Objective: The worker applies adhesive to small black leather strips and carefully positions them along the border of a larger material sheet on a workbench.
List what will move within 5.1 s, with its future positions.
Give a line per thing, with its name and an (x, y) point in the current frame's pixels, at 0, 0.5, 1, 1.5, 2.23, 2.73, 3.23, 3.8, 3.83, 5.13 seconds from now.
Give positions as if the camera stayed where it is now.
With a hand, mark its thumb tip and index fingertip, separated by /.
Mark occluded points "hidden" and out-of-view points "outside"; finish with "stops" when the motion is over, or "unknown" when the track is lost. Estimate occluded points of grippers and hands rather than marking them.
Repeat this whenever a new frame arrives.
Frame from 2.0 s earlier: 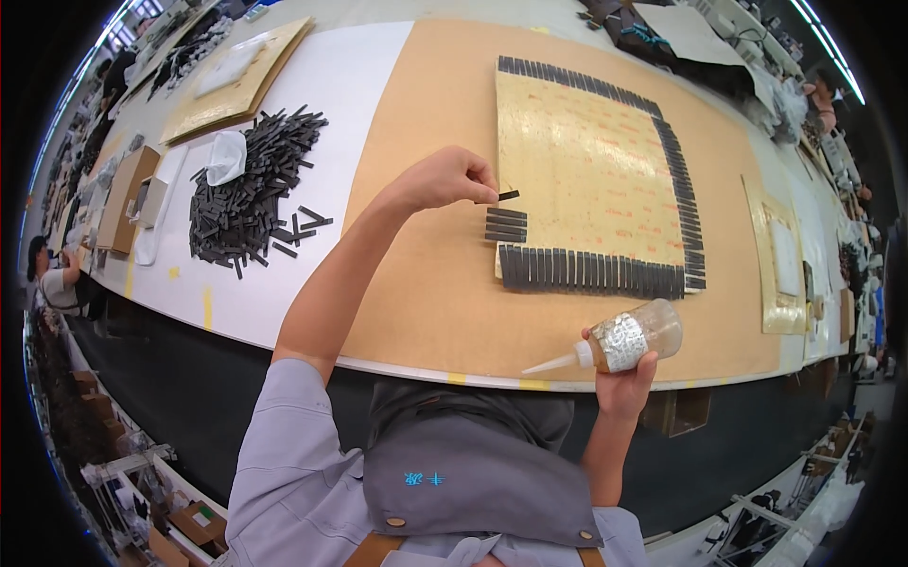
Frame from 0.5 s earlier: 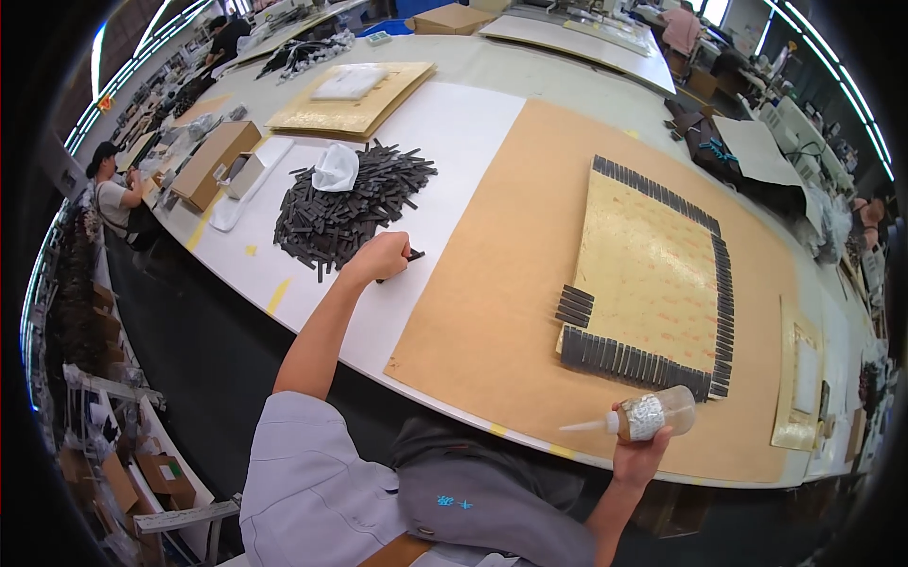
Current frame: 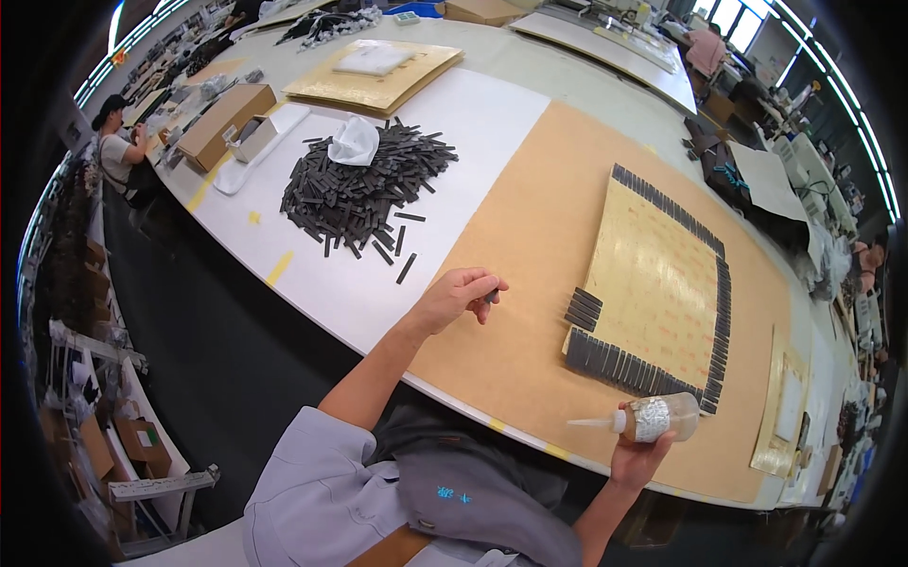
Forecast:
small black leather strip: (491, 295) (553, 362) (555, 408) (552, 411) (554, 408) (554, 400) (552, 388) (554, 403) stops
left hand: (495, 290)/(503, 288) (541, 368)/(541, 372) (543, 403)/(538, 409) (541, 407)/(538, 410) (543, 404)/(540, 408) (540, 398)/(539, 402) (542, 387)/(544, 389) (539, 402)/(539, 406) stops

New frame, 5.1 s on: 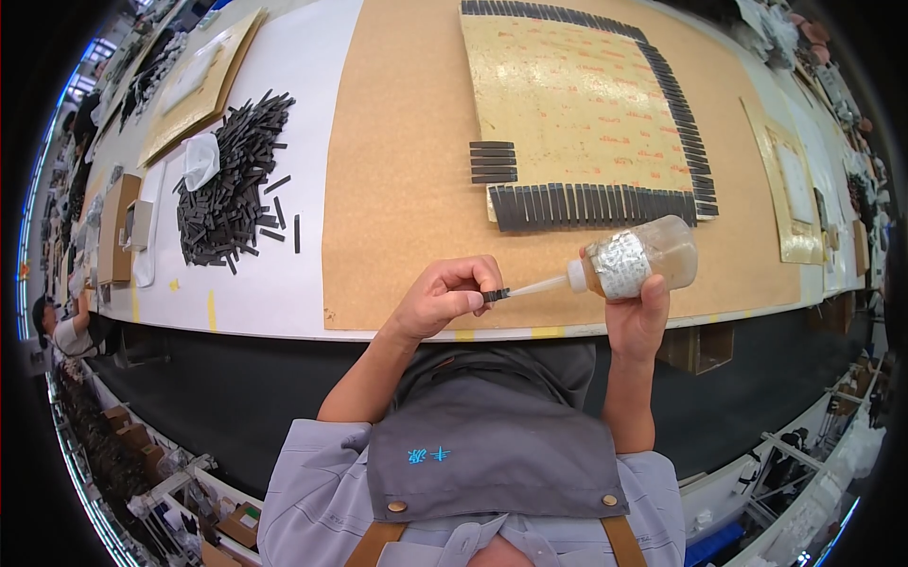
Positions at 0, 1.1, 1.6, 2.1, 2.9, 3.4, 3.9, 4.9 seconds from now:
clear glue bottle with foil wrap: (633, 261) (646, 269) (651, 266) (649, 267) (628, 259) (624, 251) (635, 256) (640, 259)
small black leather strip: (495, 295) (493, 138) stops
small black leather strip: (277, 184) (277, 184) (277, 184) (289, 176) (385, 228) (423, 251) (463, 262) (509, 293)
left hand: (481, 300)/(486, 303) (492, 134)/(482, 134) (458, 115)/(454, 115) (280, 180)/(280, 178) (364, 226)/(362, 222) (408, 242)/(416, 234) (447, 266)/(455, 261) (498, 295)/(501, 300)
right hand: (660, 282)/(635, 237) (678, 290)/(647, 243) (681, 287)/(652, 241) (672, 285)/(641, 242) (643, 272)/(623, 239) (640, 264)/(622, 231) (654, 270)/(633, 233) (670, 277)/(649, 235)

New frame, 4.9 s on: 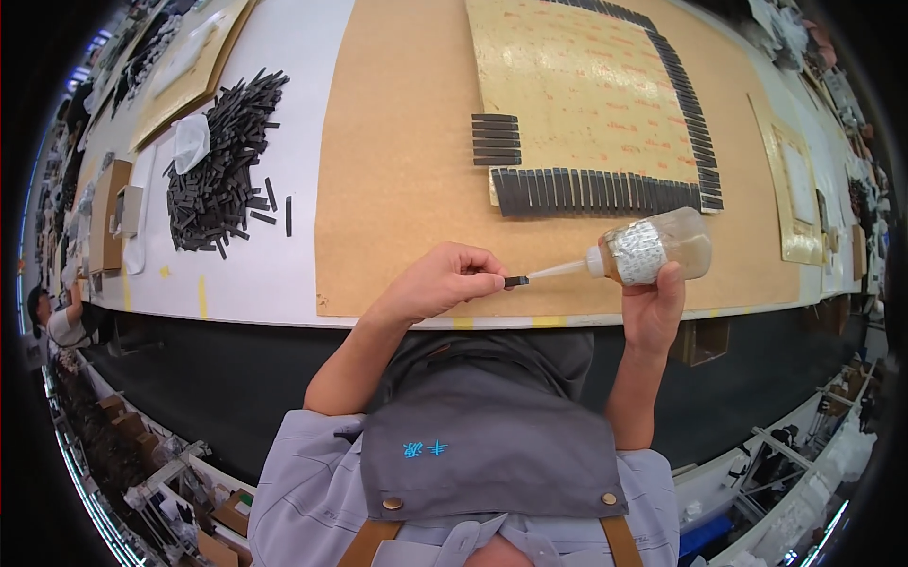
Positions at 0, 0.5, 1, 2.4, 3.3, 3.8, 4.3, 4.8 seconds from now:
clear glue bottle with foil wrap: (648, 251) (643, 250) (641, 250) (641, 251) (635, 253) (640, 257) (639, 256) (659, 267)
small black leather strip: (514, 281) (517, 283) hidden (498, 282) (500, 288) (498, 293) (487, 243) (492, 110)
right hand: (679, 271)/(657, 226) (672, 271)/(651, 226) (669, 270)/(649, 227) (671, 272)/(646, 226) (665, 276)/(640, 226) (670, 280)/(646, 231) (670, 278)/(644, 230) (689, 289)/(658, 241)

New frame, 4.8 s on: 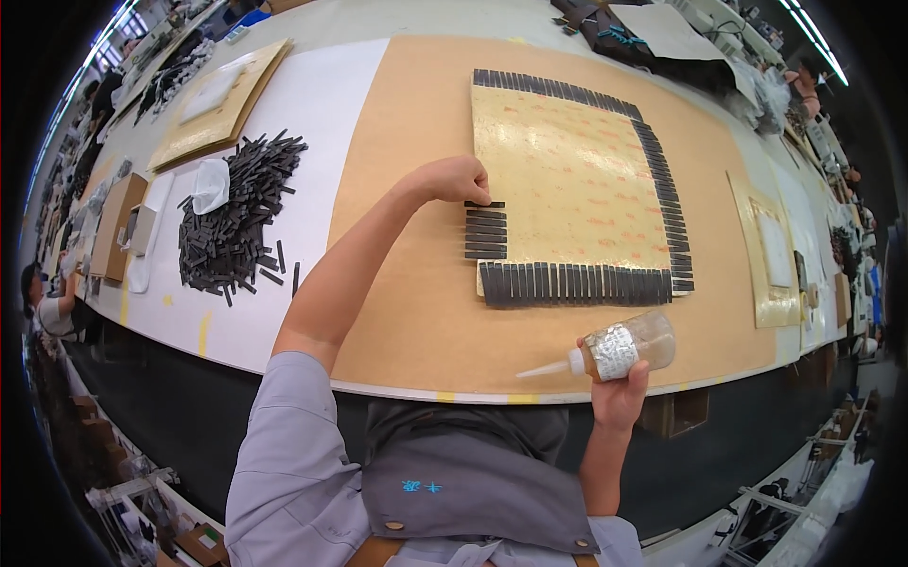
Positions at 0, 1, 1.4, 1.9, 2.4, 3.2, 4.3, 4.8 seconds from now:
clear glue bottle with foil wrap: (624, 349) (611, 332) (616, 333) (625, 342) (637, 347) (630, 354) (624, 335) (624, 324)
small black leather strip: (295, 279) (300, 278) (399, 274) (459, 306) (487, 346) (493, 366) (502, 349) (484, 347)
left hand: (485, 200)/(476, 200) (304, 281)/(297, 280) (389, 279)/(394, 280) (427, 299)/(434, 286) (459, 321)/(458, 321) (467, 341)/(463, 339) (466, 338)/(467, 337) (453, 339)/(456, 338)
right hand: (650, 368)/(625, 326) (638, 349)/(615, 306) (640, 351)/(615, 313) (634, 356)/(621, 319) (651, 363)/(629, 322) (644, 367)/(627, 325) (636, 347)/(623, 307) (635, 338)/(625, 299)

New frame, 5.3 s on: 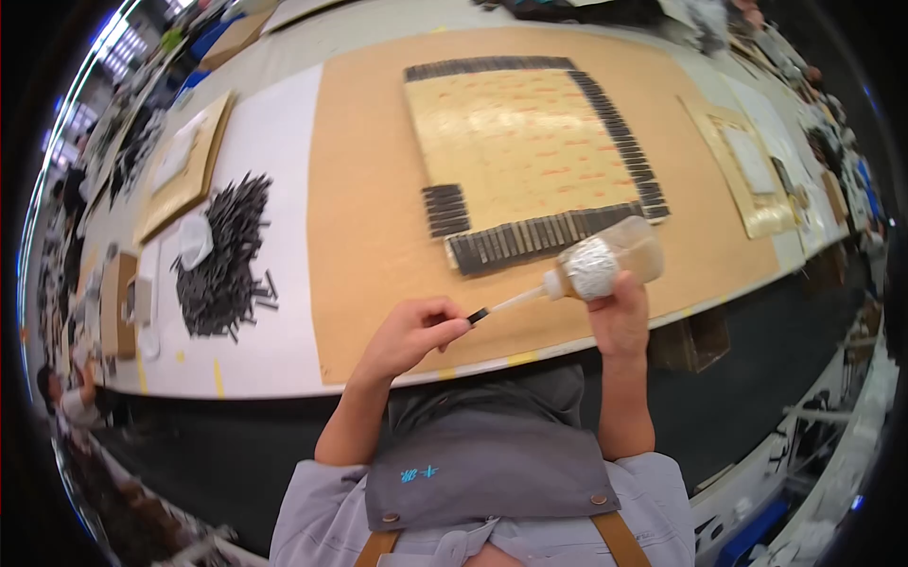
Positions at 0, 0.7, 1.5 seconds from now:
clear glue bottle with foil wrap: (603, 262) (590, 264) (576, 270)
right hand: (630, 276)/(605, 242) (613, 271)/(594, 243) (603, 277)/(579, 249)

